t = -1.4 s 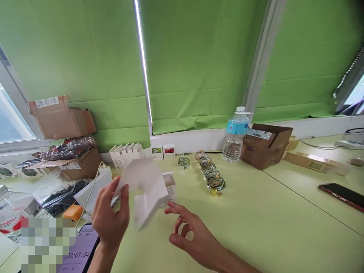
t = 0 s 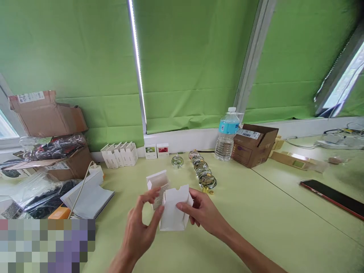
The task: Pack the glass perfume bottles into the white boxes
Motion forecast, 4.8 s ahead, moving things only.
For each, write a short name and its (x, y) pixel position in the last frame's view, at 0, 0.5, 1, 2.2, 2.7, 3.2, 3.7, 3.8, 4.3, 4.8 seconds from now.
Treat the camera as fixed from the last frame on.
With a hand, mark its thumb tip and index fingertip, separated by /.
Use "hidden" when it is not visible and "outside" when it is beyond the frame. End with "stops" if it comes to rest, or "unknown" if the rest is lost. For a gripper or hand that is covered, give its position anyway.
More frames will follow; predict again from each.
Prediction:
white perfume box with green picture: (158, 190) (158, 191) (178, 216) (180, 215) (180, 216) (180, 215) (178, 215) (178, 215) (175, 208) (171, 203)
white cardboard insert: (175, 209) (177, 202) (188, 188) (184, 197) (184, 197) (182, 196) (181, 195) (181, 194) (175, 199) (174, 203)
left hand: (159, 208)/(155, 203) (154, 198)/(153, 182) (169, 216)/(171, 205) (167, 218)/(168, 203) (169, 218)/(169, 202) (168, 216)/(167, 201) (167, 215)/(164, 191) (167, 215)/(163, 189) (166, 213)/(170, 200) (161, 208)/(163, 197)
right hand: (178, 204)/(176, 201) (186, 195)/(183, 193) (198, 185)/(195, 182) (200, 191)/(195, 185) (198, 192)/(194, 181) (194, 200)/(192, 192) (194, 195)/(188, 186) (193, 196)/(188, 187) (184, 208)/(178, 205) (180, 213)/(174, 203)

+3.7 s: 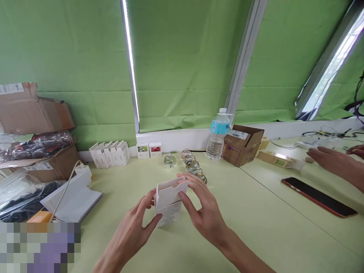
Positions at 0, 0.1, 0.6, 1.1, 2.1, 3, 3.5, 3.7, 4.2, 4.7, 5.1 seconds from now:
white perfume box with green picture: (168, 215) (168, 215) (165, 208) (161, 203) (144, 188) (138, 181) stops
white cardboard insert: (171, 194) (171, 194) (165, 199) (164, 203) hidden hidden hidden hidden hidden hidden hidden
round glass perfume bottle: (169, 160) (169, 160) (169, 160) (169, 160) (169, 160) (168, 159) (167, 174) (166, 191) (163, 197) stops
left hand: (157, 215)/(154, 191) (157, 215)/(153, 189) (156, 213)/(160, 200) (151, 209)/(153, 196) (142, 200)/(142, 190) (137, 192)/(130, 182) (130, 196)/(131, 190) (149, 205)/(151, 200) (158, 206)/(156, 191) (157, 204)/(158, 196) (156, 204)/(157, 197)
right hand: (184, 195)/(178, 186) (182, 196)/(178, 186) (174, 207)/(168, 204) (170, 213)/(164, 203) (172, 210)/(165, 196) (162, 160)/(173, 154) (162, 177)/(170, 167) (161, 196)/(167, 180) (173, 189)/(172, 181) (173, 209)/(173, 207) (175, 189)/(171, 187)

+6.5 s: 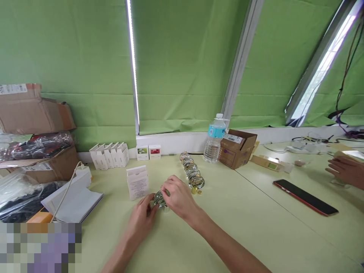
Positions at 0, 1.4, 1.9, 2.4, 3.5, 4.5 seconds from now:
right hand: (165, 189)/(163, 195) (166, 189)/(164, 196) (164, 190)/(162, 191) (166, 190)/(164, 196) (167, 190)/(165, 196) (166, 201)/(175, 206)

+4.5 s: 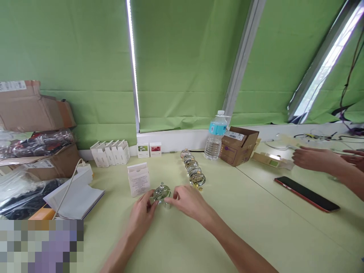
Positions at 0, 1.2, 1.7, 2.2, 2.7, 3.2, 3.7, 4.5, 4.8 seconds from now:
white perfume box with green picture: (139, 180) (139, 180) (139, 180) (139, 180) (139, 180) (144, 185) (156, 197) (157, 200) (158, 199)
round glass perfume bottle: (162, 193) (162, 197) (162, 198) (166, 198) (164, 199) (167, 182) (172, 174) (158, 189) (159, 192)
silver perfume cap: (168, 204) (164, 185) (164, 186) (167, 189) (166, 189) (174, 177) (187, 175) (169, 186) (166, 188)
left hand: (156, 201)/(157, 194) (158, 204)/(159, 196) (159, 204)/(159, 197) (158, 205)/(161, 196) (136, 187)/(127, 179) (141, 190)/(130, 172) (150, 203)/(156, 190) (151, 203)/(152, 184) (152, 204)/(154, 186)
right hand: (167, 198)/(176, 202) (166, 191)/(163, 174) (166, 189)/(159, 181) (162, 194)/(163, 187) (165, 199)/(168, 198) (169, 183)/(171, 181) (177, 180)/(179, 170) (165, 195)/(163, 180) (165, 195)/(162, 188)

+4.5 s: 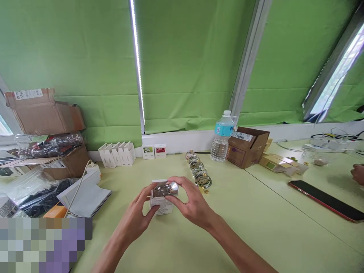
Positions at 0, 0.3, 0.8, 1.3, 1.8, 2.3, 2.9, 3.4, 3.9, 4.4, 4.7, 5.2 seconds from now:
white perfume box with green picture: (162, 202) (163, 200) (163, 199) (161, 199) (162, 199) (162, 200) (163, 199) (161, 198) (158, 196) (156, 193) (149, 172) (148, 153)
silver perfume cap: (173, 187) (171, 190) (168, 194) hidden hidden hidden hidden hidden hidden hidden hidden hidden
left hand: (156, 205)/(156, 185) (157, 206)/(159, 188) (157, 206)/(159, 188) (157, 206)/(157, 186) (157, 200)/(160, 192) (156, 193)/(156, 191) (156, 196)/(160, 190) (155, 198)/(159, 189) (158, 208)/(150, 183) (139, 187)/(144, 186) (135, 185)/(138, 188) (137, 184)/(141, 188)
right hand: (169, 197)/(168, 182) (169, 197)/(166, 190) (168, 200)/(161, 190) (167, 201)/(160, 197) (172, 193)/(166, 187) (169, 194)/(164, 183) (170, 192)/(163, 187) (170, 194)/(163, 183) (156, 212)/(153, 199) (161, 200)/(161, 191) (152, 177)/(154, 171) (147, 162)/(150, 159)

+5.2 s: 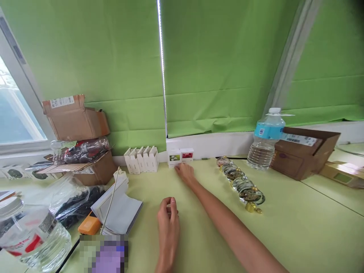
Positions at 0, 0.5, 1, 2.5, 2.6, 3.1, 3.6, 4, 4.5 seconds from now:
white perfume box with printed text: (154, 159) (152, 160) (174, 199) (206, 219) stops
white cardboard insert: hidden hidden hidden hidden hidden (125, 206) (122, 197) (128, 190) (162, 193)
left hand: (174, 199)/(175, 203) (170, 199)/(174, 203) (176, 206)/(166, 196) (146, 204)/(145, 202) (141, 209)/(139, 209) (134, 216)/(134, 220) (134, 205)/(134, 207) (143, 199)/(142, 196) (188, 222)/(196, 221)
right hand: (174, 170)/(175, 166) (149, 165)/(150, 160) (183, 221)/(169, 212) (215, 250)/(220, 259) (215, 250)/(221, 260) (215, 249)/(220, 259) (215, 249)/(220, 258) (216, 251)/(218, 260) (226, 261)/(209, 229)

